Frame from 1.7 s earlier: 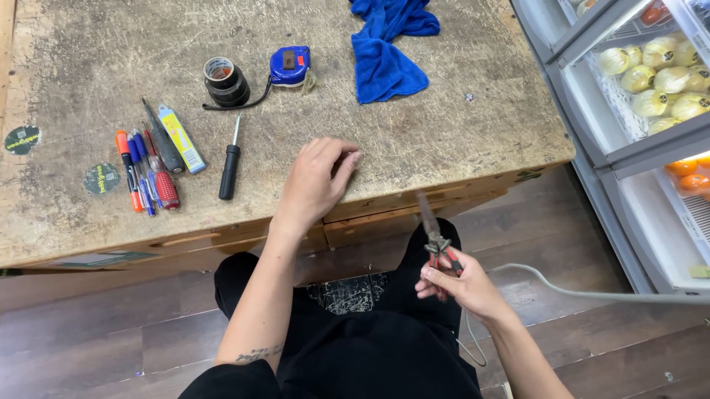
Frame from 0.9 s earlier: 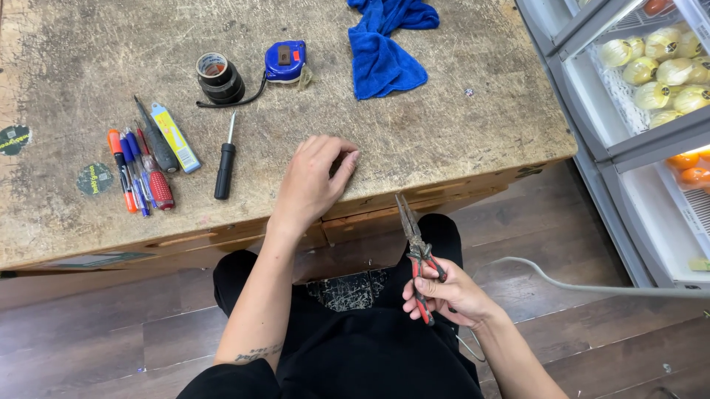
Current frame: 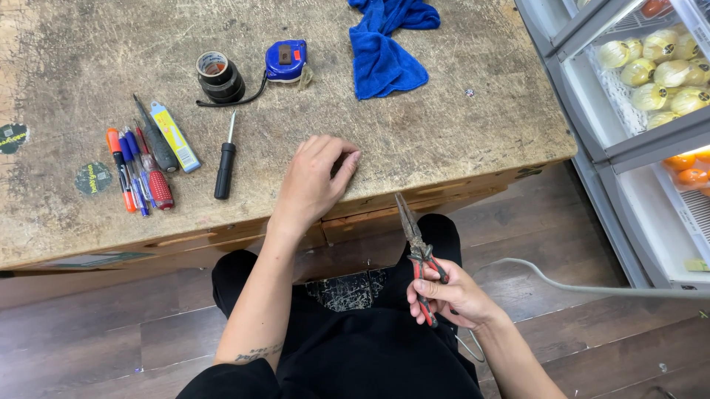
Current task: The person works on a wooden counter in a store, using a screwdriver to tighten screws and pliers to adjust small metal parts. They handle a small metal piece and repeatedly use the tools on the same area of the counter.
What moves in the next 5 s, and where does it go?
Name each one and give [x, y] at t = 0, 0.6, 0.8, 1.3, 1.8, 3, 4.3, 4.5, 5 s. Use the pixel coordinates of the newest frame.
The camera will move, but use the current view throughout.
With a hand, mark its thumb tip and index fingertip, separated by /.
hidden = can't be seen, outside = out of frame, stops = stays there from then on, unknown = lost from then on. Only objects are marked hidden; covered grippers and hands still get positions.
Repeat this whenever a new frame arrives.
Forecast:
red and black needle-nose pliers: [419, 252] [415, 253] [418, 252] [458, 256] [422, 253] [411, 254] stops
right hand: [411, 285]/[431, 284] [404, 273]/[410, 272] [406, 261]/[412, 282] [442, 269]/[453, 287] [416, 270]/[398, 269] [405, 269]/[393, 276] [399, 259]/[397, 278] stops

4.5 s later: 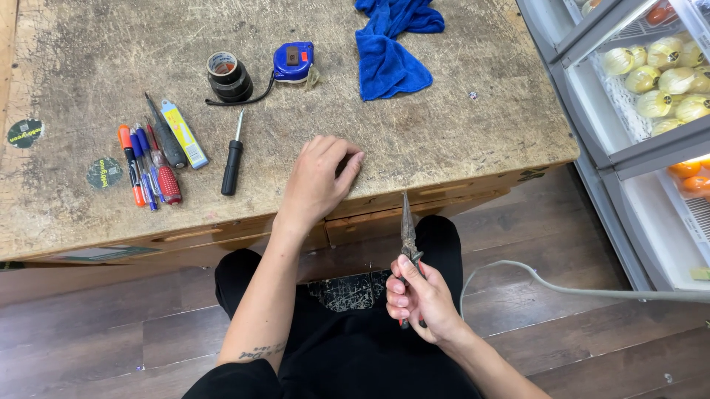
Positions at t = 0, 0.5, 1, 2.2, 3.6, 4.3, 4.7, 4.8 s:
red and black needle-nose pliers: [410, 252] [411, 253] [414, 252] [428, 251] stops
right hand: [400, 257]/[398, 276] [402, 258]/[401, 275] [405, 257]/[403, 275] [422, 267]/[404, 265] [427, 266]/[409, 266] [427, 265]/[413, 270] [420, 255]/[414, 273] [420, 256]/[415, 274]

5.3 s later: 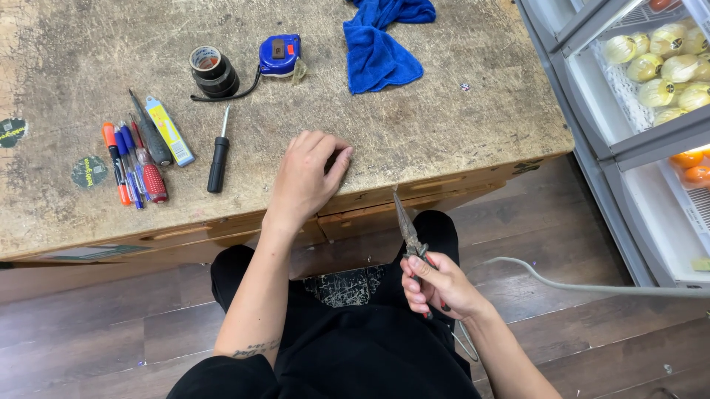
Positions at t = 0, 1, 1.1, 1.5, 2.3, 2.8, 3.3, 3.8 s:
red and black needle-nose pliers: [416, 248] [415, 244] [414, 244] [412, 246] [411, 248] [411, 246] [427, 261] [439, 242]
left hand: [350, 153]/[348, 153] [350, 153]/[348, 153] [350, 153]/[347, 153] [350, 153]/[348, 153] [350, 155]/[346, 154] [350, 153]/[346, 154] [353, 155]/[351, 154] [403, 211]/[404, 205]
right hand: [409, 256]/[405, 275] [411, 262]/[394, 262] [411, 262]/[395, 263] [406, 255]/[397, 269] [402, 256]/[404, 275] [405, 254]/[407, 271] [416, 268]/[411, 282] [429, 251]/[422, 246]

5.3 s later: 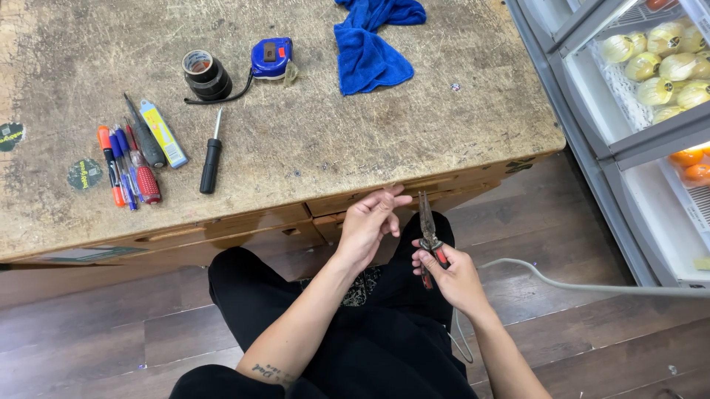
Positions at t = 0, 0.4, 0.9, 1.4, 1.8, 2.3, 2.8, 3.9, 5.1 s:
red and black needle-nose pliers: [430, 243] [429, 245] [428, 245] [432, 247] [433, 247] [438, 248] [435, 249] [415, 208] [410, 227]
left hand: [391, 190]/[402, 191] [391, 184]/[400, 190] [396, 187]/[399, 193] [393, 195]/[398, 198] [397, 181]/[407, 188] [397, 188]/[404, 199] [388, 194]/[395, 213] [375, 264]/[378, 235] [307, 86]/[304, 88]
right hand: [421, 254]/[415, 247] [421, 254]/[415, 248] [420, 254]/[414, 248] [423, 256]/[416, 250] [423, 257]/[417, 251] [428, 256]/[421, 250] [426, 258]/[419, 251] [385, 233]/[390, 221] [389, 247]/[389, 236]

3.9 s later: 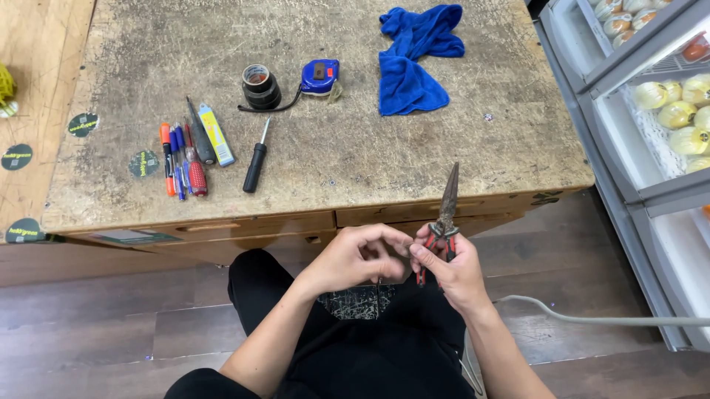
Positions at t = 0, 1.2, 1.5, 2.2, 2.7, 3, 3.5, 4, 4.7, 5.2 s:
red and black needle-nose pliers: [444, 226] [429, 247] [428, 248] [432, 250] [437, 246] [438, 246] [437, 246] [427, 181] [371, 132] [382, 136]
black-handled screwdriver: [257, 156] [257, 156] [257, 156] [257, 156] [257, 156] [257, 156] [257, 156] [257, 156] [289, 141] [487, 170]
small yellowish plastic bag of screws: [335, 92] hidden hidden hidden hidden hidden hidden [352, 110] [349, 105] [349, 105]
left hand: [403, 273]/[408, 247] [351, 104]/[348, 106] [356, 98]/[358, 99] [359, 109]/[355, 103] [363, 102]/[357, 101] [358, 103]/[355, 96] [356, 106]/[349, 101] [347, 101]/[352, 97] [293, 141]/[296, 127] [492, 156]/[505, 125]
right hand: [413, 247]/[417, 236] [414, 261]/[414, 251] [413, 264]/[413, 254] [419, 261]/[417, 256] [425, 258]/[422, 253] [426, 256]/[423, 251] [424, 255]/[421, 250] [423, 208]/[435, 175] [368, 148]/[378, 126] [490, 182]/[502, 147]

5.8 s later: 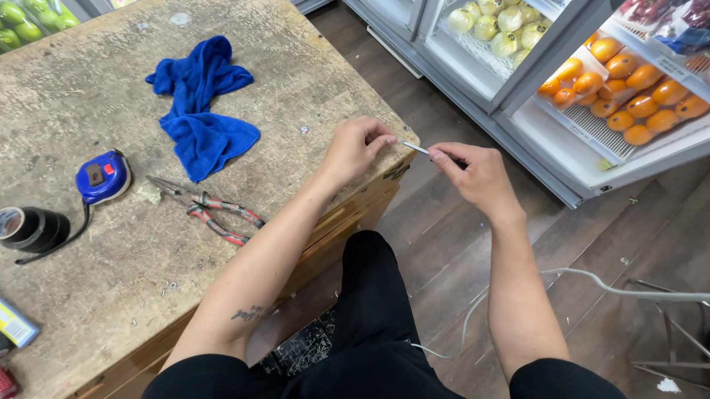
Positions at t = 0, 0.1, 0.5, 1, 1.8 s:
left hand: [396, 141]/[393, 138] [394, 140]/[390, 138] [385, 128]/[384, 125] [375, 117]/[375, 119] [355, 102]/[361, 110]
right hand: [430, 154]/[426, 150] [435, 150]/[429, 145] [427, 144]/[423, 136] [425, 149]/[422, 141] [414, 155]/[411, 148]

